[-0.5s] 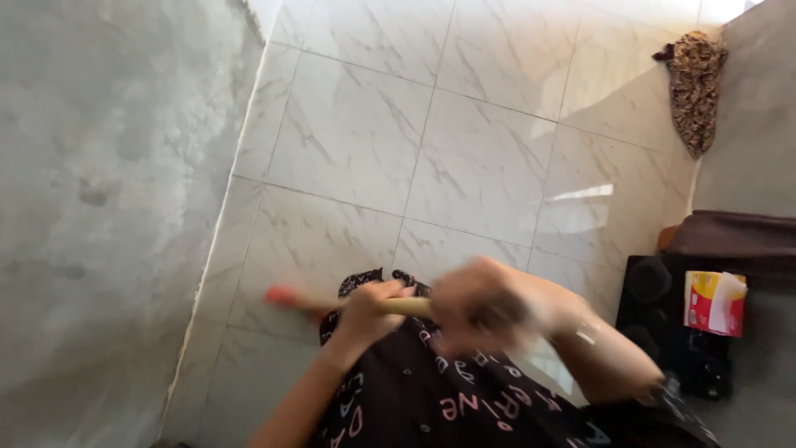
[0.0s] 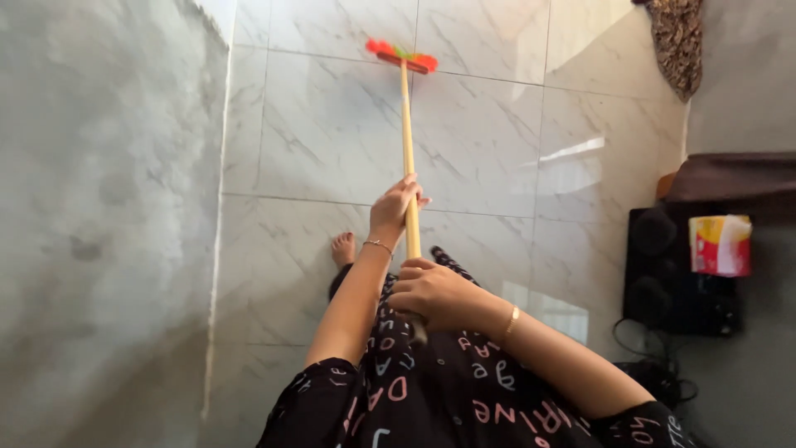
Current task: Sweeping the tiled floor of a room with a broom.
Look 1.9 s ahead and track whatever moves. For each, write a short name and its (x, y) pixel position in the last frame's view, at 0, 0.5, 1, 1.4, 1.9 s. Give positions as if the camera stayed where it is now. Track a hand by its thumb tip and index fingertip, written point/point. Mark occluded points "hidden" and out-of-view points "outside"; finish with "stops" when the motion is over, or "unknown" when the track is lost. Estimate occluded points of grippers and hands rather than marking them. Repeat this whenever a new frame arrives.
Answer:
red broom with wooden handle: (408, 168) (270, 229) (328, 148) (388, 102) (441, 248)
left hand: (427, 196)/(415, 195) (307, 235)/(301, 240) (370, 178)/(353, 186) (388, 154)/(389, 137) (439, 277)/(451, 267)
right hand: (401, 320)/(410, 312) (282, 209)/(310, 222) (267, 214)/(316, 224) (315, 238)/(305, 223) (473, 244)/(520, 266)

